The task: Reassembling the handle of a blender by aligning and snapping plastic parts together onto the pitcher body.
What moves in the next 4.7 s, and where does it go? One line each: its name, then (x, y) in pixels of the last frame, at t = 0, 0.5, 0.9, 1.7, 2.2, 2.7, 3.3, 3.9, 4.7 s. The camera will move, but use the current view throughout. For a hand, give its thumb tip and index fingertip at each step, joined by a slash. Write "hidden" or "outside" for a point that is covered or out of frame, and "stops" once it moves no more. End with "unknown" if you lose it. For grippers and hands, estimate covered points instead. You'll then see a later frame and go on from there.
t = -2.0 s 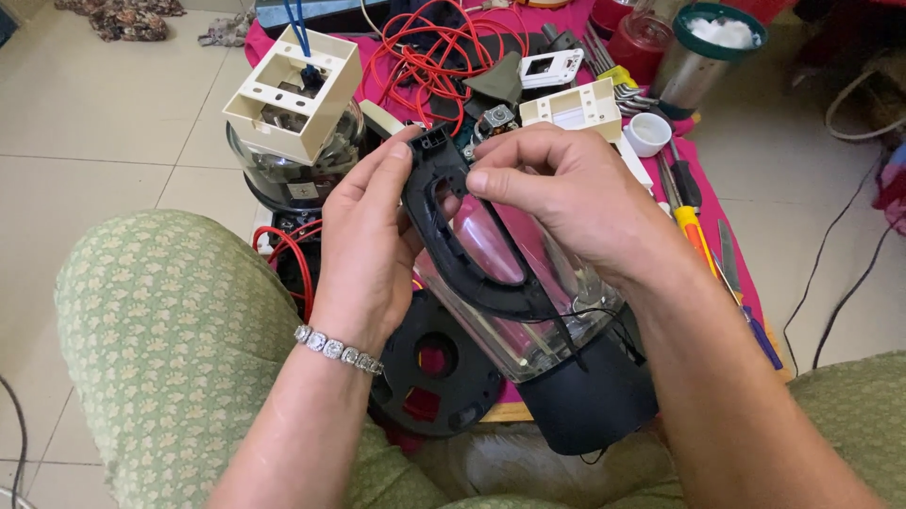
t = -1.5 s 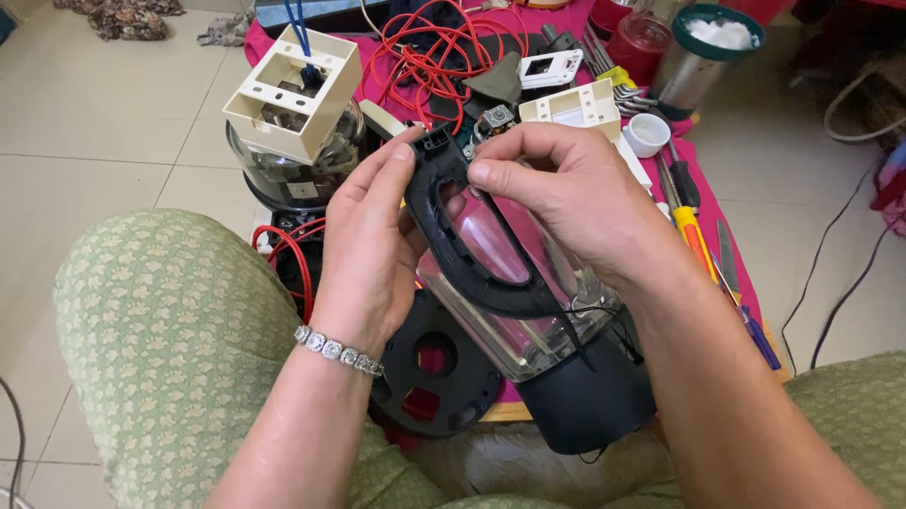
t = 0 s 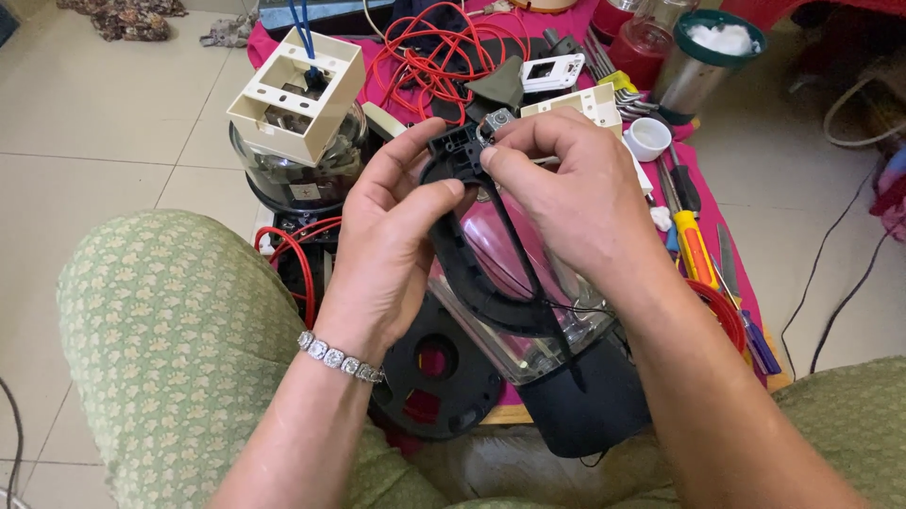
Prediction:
thin black wire: (546, 303) (547, 308) (548, 302) (546, 304) (547, 308) (543, 304) hidden hidden (567, 289)
left hand: (450, 194)/(443, 125) (447, 191)/(443, 119) (431, 181)/(436, 121) (438, 168)/(439, 124) (431, 183)/(441, 122) (433, 173)/(431, 129) (434, 173)/(424, 134) (425, 169)/(415, 134) (417, 175)/(406, 145)
right hand: (495, 158)/(499, 171) (495, 157)/(499, 173) (493, 163)/(495, 172) (502, 155)/(489, 164) (501, 154)/(487, 154) (503, 150)/(496, 156) (433, 214)/(487, 188) (441, 230)/(476, 179) (502, 148)/(495, 144)

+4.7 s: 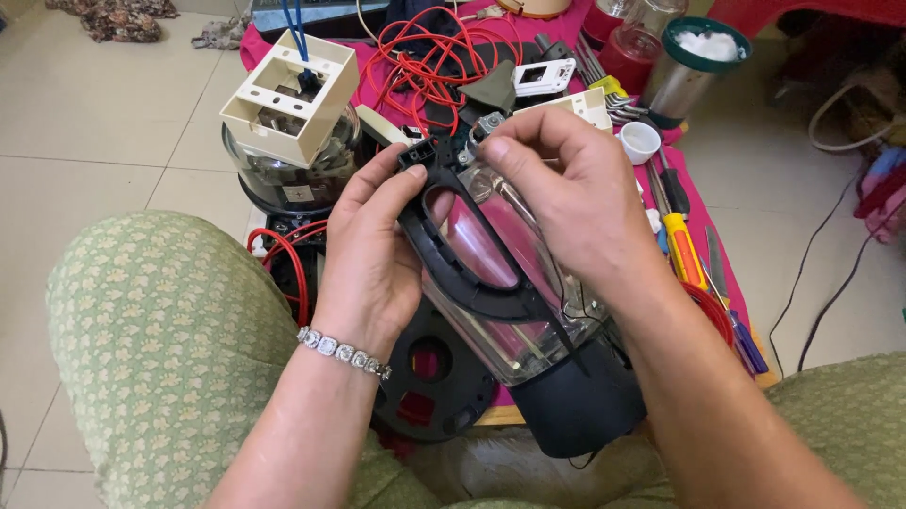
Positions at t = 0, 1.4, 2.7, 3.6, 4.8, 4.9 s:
black plastic handle half: (446, 264) (454, 262) (460, 267) (454, 262) (437, 280) (434, 275)
left hand: (412, 178)/(401, 147) (430, 160)/(423, 112) (459, 172)/(446, 97) (458, 165)/(439, 87) (413, 179)/(428, 140) (413, 181)/(420, 138)
right hand: (496, 151)/(489, 147) (479, 162)/(481, 166) (502, 155)/(507, 146) (506, 151)/(497, 140) (483, 172)/(479, 171) (478, 176)/(477, 170)

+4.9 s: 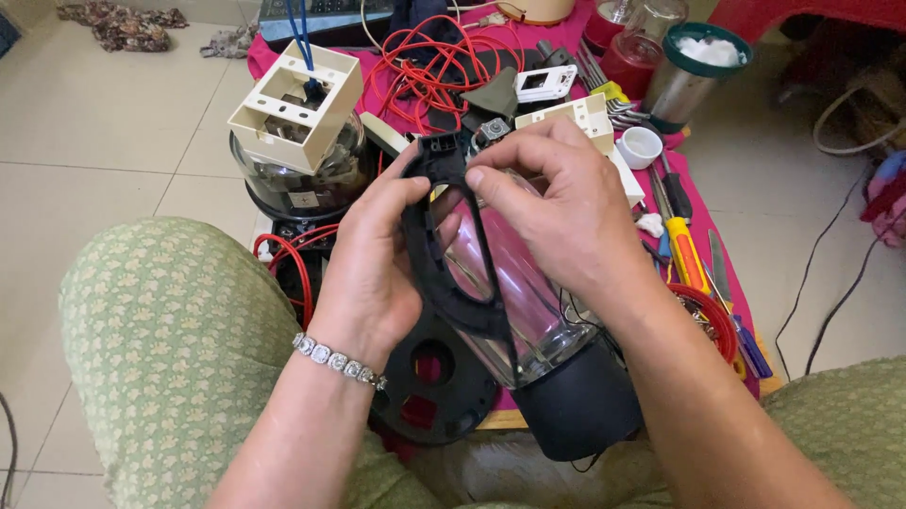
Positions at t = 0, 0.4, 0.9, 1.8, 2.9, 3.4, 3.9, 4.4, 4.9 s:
left hand: (416, 187)/(422, 144) (407, 164)/(437, 157) (405, 159)/(438, 140) (407, 159)/(443, 141) (433, 163)/(443, 140) (367, 144)/(424, 174) (367, 144)/(427, 161) (424, 178)/(433, 137) (394, 166)/(411, 175)
right hand: (479, 181)/(478, 176) (485, 179)/(479, 171) (502, 156)/(493, 139) (492, 167)/(484, 151) (493, 170)/(482, 151) (513, 158)/(502, 152) (490, 168)/(488, 159) (496, 164)/(491, 147) (511, 152)/(504, 140)

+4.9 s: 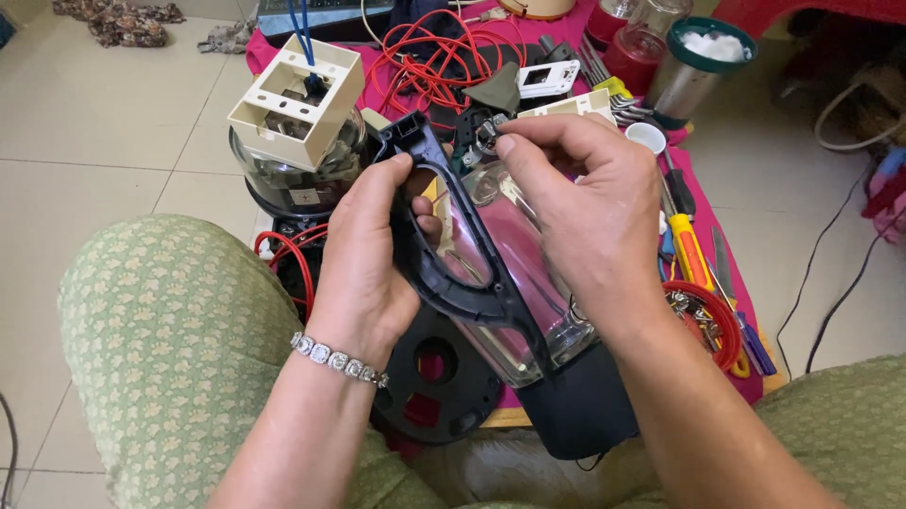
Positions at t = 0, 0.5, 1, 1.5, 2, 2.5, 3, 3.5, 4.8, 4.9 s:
black plastic handle half: (429, 269) (426, 268) (436, 277) (448, 272) (453, 272) (448, 255) (444, 254) (443, 236) (418, 229) (417, 234)
left hand: (394, 162)/(411, 171) (394, 162)/(426, 154) (410, 162)/(427, 167) (430, 161)/(444, 152) (413, 144)/(442, 151) (386, 139)/(444, 155) (388, 143)/(445, 148) (387, 149)/(442, 156) (415, 177)/(407, 152) (413, 178)/(404, 152)
right hand: (513, 147)/(506, 135) (515, 149)/(505, 134) (507, 155)/(498, 140) (503, 151)/(493, 134) (515, 143)/(504, 135) (467, 173)/(469, 158) (447, 176)/(450, 150) (441, 184)/(440, 161) (424, 213)/(432, 189) (423, 219)/(432, 198)

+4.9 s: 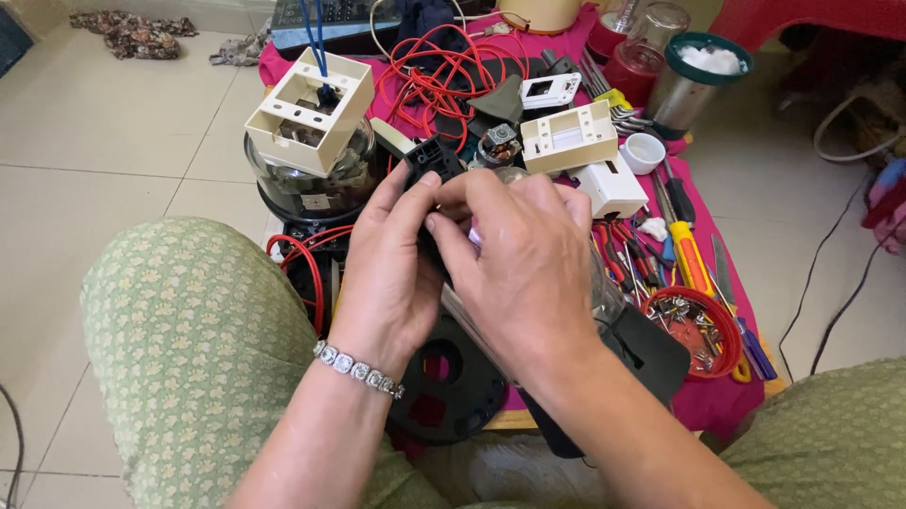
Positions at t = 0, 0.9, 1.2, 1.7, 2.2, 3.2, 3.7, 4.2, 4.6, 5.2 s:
black plastic handle half: (429, 238) (456, 276) (453, 271) (453, 276) (456, 279) (444, 274) (438, 263) (445, 273) (437, 274) (428, 274)
thin black wire: hidden (499, 279) (494, 273) (505, 278) (542, 304) (541, 299) (468, 247) hidden hidden hidden
left hand: (426, 185)/(415, 161) (429, 180)/(439, 150) (429, 167)/(437, 153) (425, 168)/(438, 157) (445, 165)/(453, 165) (422, 171)/(429, 179) (398, 170)/(404, 174) (408, 179)/(411, 190) (399, 166)/(400, 172) (380, 165)/(385, 168)
right hand: (436, 222)/(445, 203) (480, 157)/(473, 154) (470, 151)/(470, 159) (479, 154)/(470, 161) (472, 162)/(464, 169) (499, 166)/(486, 152) (490, 277)/(482, 239) (484, 294)/(485, 273) (478, 297)/(476, 269) (508, 310)/(501, 274)

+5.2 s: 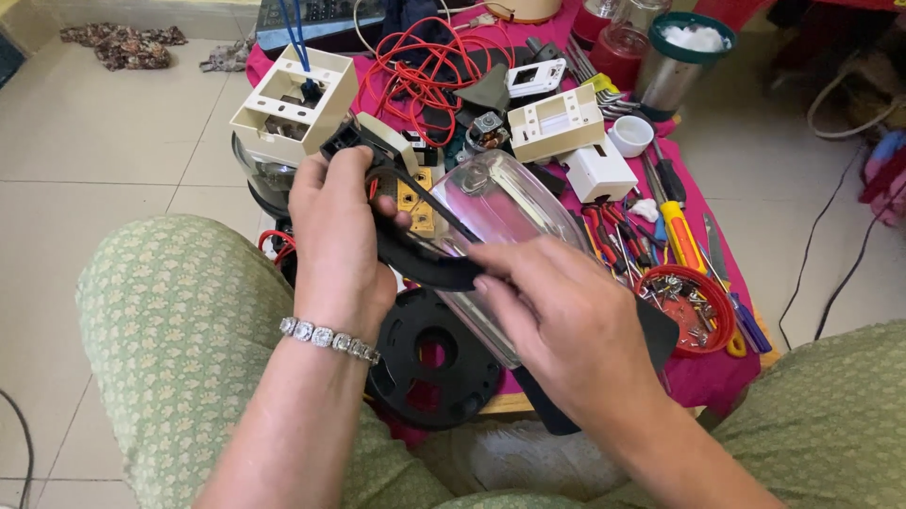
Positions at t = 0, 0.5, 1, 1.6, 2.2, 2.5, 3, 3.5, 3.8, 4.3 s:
black plastic handle half: (408, 257) (412, 254) (403, 261) (413, 262) (420, 271) (422, 267) (465, 261) stops
black plastic handle half: hidden hidden hidden hidden hidden hidden hidden (680, 170) (679, 155) (649, 179)
thin black wire: hidden hidden hidden (537, 287) (547, 295) (548, 291) (571, 283) (573, 285) (572, 285) (567, 279)
left hand: (356, 153)/(362, 157) (368, 157)/(374, 163) (361, 155)/(371, 159) (368, 153)/(378, 159) (387, 162)/(399, 173) (388, 158)/(396, 167) (441, 136)/(491, 139) (447, 134)/(497, 143) (448, 133)/(495, 143) (440, 134)/(489, 138)
right hand: (486, 288)/(477, 252) (502, 310)/(459, 275) (498, 293)/(489, 264) (557, 281)/(550, 253) (563, 263)/(589, 265) (558, 284)/(592, 269) (577, 243)/(584, 245) (698, 119)/(647, 144) (703, 98)/(644, 129) (666, 111)/(604, 145)

